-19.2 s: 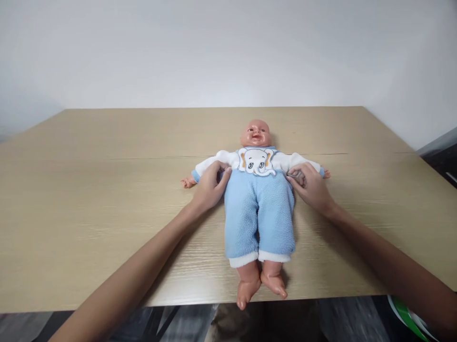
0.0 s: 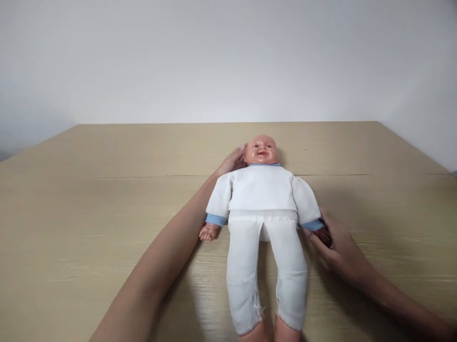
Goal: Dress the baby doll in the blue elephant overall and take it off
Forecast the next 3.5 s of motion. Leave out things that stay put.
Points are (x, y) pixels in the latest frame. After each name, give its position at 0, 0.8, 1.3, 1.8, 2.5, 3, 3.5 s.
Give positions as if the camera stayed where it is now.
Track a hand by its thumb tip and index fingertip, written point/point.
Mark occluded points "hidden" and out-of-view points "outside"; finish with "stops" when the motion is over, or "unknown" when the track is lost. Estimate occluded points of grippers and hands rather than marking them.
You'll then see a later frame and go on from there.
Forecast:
left hand: (246, 146)/(252, 146) (201, 215)/(198, 211) outside outside unknown
right hand: (307, 228)/(305, 210) outside unknown

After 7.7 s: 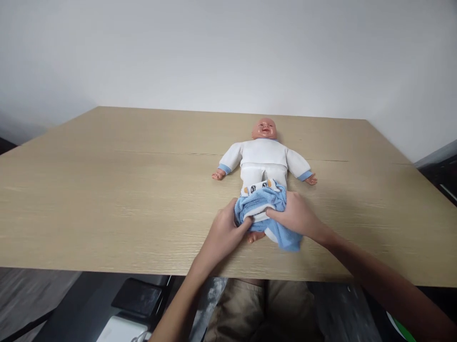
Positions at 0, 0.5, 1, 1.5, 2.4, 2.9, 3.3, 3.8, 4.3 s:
blue elephant overall: (266, 209) (262, 231) (261, 227) (263, 206) (278, 211) (283, 215) (280, 216) (281, 214) (284, 218)
left hand: (250, 215)/(249, 209) (248, 239)/(246, 238) (245, 233)/(242, 222) (244, 211)/(248, 204) (266, 203)/(263, 194) (287, 211)/(288, 203) (283, 215)/(282, 212) (277, 216)/(280, 212) (273, 223)/(277, 218)
right hand: (266, 210)/(271, 210) (264, 235)/(259, 217) (266, 234)/(259, 217) (267, 212)/(263, 208) (289, 206)/(280, 193) (295, 220)/(284, 208) (300, 226)/(287, 218) (296, 197)/(287, 206) (301, 200)/(295, 207)

